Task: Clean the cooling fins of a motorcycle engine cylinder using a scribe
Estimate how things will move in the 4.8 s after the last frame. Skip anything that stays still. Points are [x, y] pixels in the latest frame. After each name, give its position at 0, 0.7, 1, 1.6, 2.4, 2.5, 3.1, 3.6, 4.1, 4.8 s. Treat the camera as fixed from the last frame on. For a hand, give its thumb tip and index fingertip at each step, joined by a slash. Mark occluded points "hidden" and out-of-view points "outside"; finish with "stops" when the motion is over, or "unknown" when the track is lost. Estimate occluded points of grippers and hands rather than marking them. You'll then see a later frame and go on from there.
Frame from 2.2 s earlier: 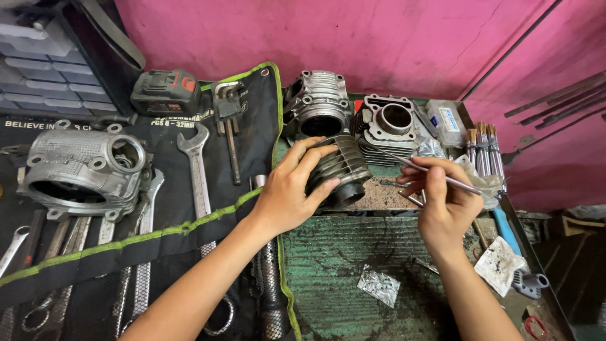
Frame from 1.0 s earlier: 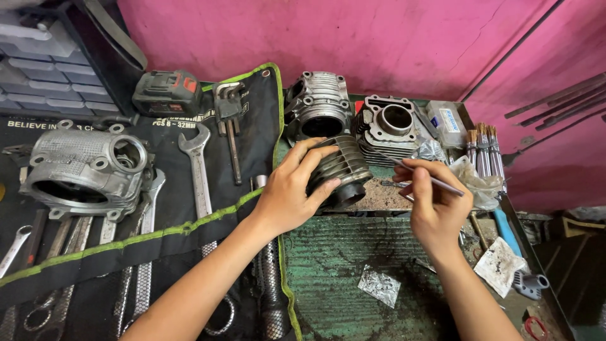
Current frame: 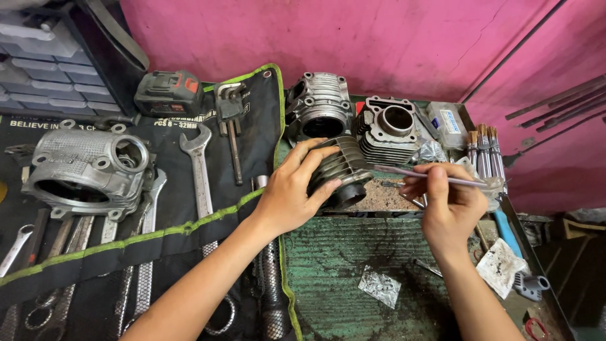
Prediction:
thin metal scribe: [430, 176] [437, 185] [449, 185] [431, 190] [433, 197] [424, 193] [435, 209] [442, 196] [430, 197] [436, 197]
left hand: [337, 180]/[338, 150] [338, 180]/[335, 149] [338, 179]/[337, 149] [338, 180]/[336, 149] [330, 171]/[336, 149] [330, 172]/[336, 149] [328, 170]/[336, 148] [325, 168]/[336, 148] [330, 174]/[335, 149] [339, 188]/[336, 148]
right hand: [438, 167]/[418, 171] [451, 176]/[430, 178] [462, 173]/[441, 177] [440, 183]/[423, 183] [439, 189]/[420, 189] [425, 186]/[410, 184] [439, 200]/[421, 196] [453, 190]/[434, 184] [440, 190]/[420, 188] [448, 192]/[433, 189]

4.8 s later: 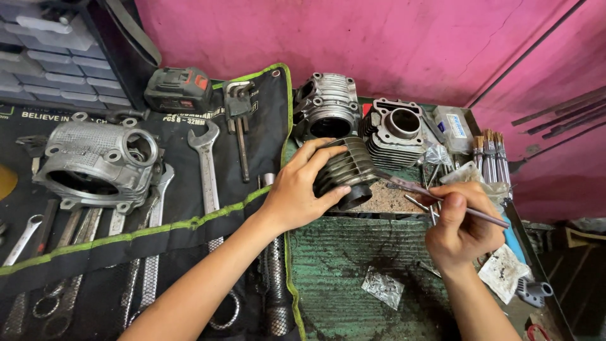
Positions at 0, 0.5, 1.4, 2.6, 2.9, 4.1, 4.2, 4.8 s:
thin metal scribe: [443, 200] [443, 195] [447, 185] [445, 184] [434, 184] [438, 184] [433, 183] [445, 181]
right hand: [456, 195]/[440, 192] [457, 189]/[437, 190] [458, 174]/[437, 181] [454, 172]/[434, 180] [448, 181]/[429, 178] [450, 183]/[429, 178] [442, 178]/[421, 179] [455, 174]/[436, 176]

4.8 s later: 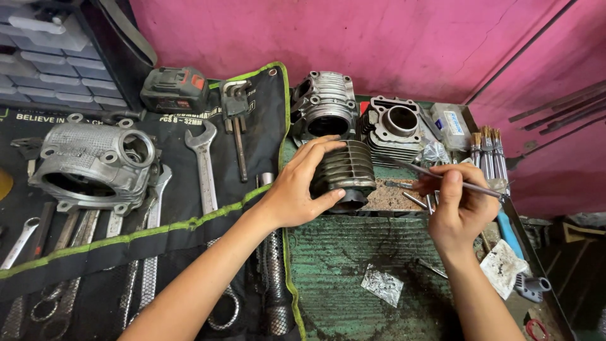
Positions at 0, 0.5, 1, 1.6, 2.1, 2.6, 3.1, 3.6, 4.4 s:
right hand: [453, 171]/[435, 173] [452, 178]/[431, 175] [449, 181]/[429, 178] [437, 172]/[420, 177] [436, 171]/[419, 175] [436, 171]/[420, 173] [441, 171]/[426, 173] [443, 173]/[424, 169] [440, 169]/[423, 172]

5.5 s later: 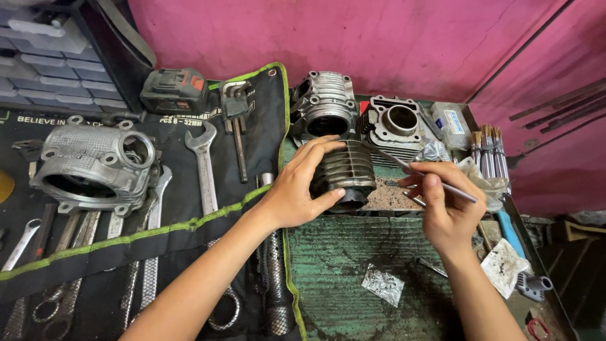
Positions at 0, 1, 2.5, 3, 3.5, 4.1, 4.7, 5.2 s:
thin metal scribe: [430, 177] [437, 174] [441, 172] [446, 179] [455, 181] [451, 178] [446, 176] [442, 174]
right hand: [428, 172]/[411, 169] [436, 161]/[423, 166] [453, 173]/[434, 163] [461, 171]/[438, 171] [464, 168]/[443, 173] [464, 165]/[444, 175] [465, 162]/[442, 172] [459, 160]/[436, 171]

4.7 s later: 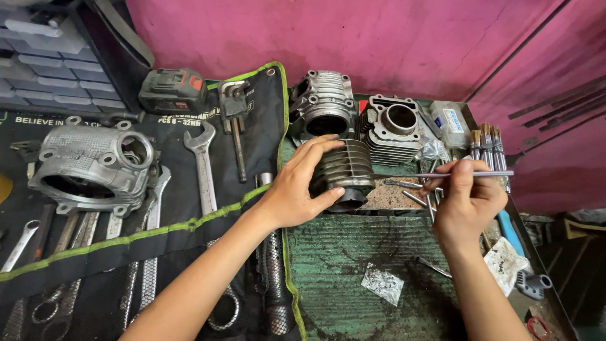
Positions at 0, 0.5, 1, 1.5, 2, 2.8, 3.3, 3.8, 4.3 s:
thin metal scribe: [445, 175] [441, 173] [434, 177] [442, 180] [439, 184] [426, 207] [439, 195] [428, 186] [425, 191]
right hand: [464, 160]/[441, 171] [458, 159]/[435, 170] [432, 167]/[423, 169] [456, 175]/[432, 172] [447, 180]/[434, 178] [433, 195]/[416, 195] [443, 189]/[428, 188] [434, 192]/[426, 186] [430, 184]/[415, 183]

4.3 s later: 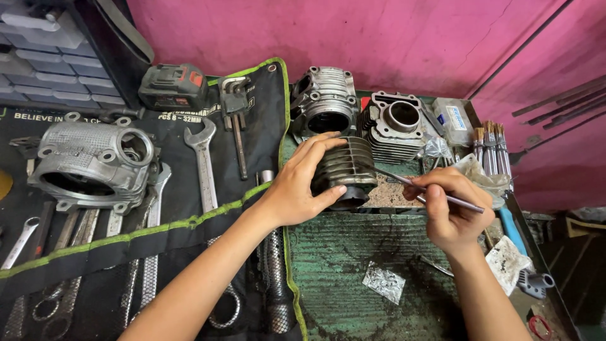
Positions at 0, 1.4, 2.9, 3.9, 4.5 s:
thin metal scribe: [428, 190] [430, 188] [382, 195] [402, 187] [417, 176]
left hand: [344, 188]/[344, 143] [344, 188]/[344, 143] [345, 192]/[336, 130] [345, 193]/[335, 130] [336, 181]/[350, 142]
right hand: [434, 183]/[418, 182] [436, 185]/[420, 180] [391, 208]/[378, 198] [411, 188]/[395, 182] [436, 179]/[419, 174]

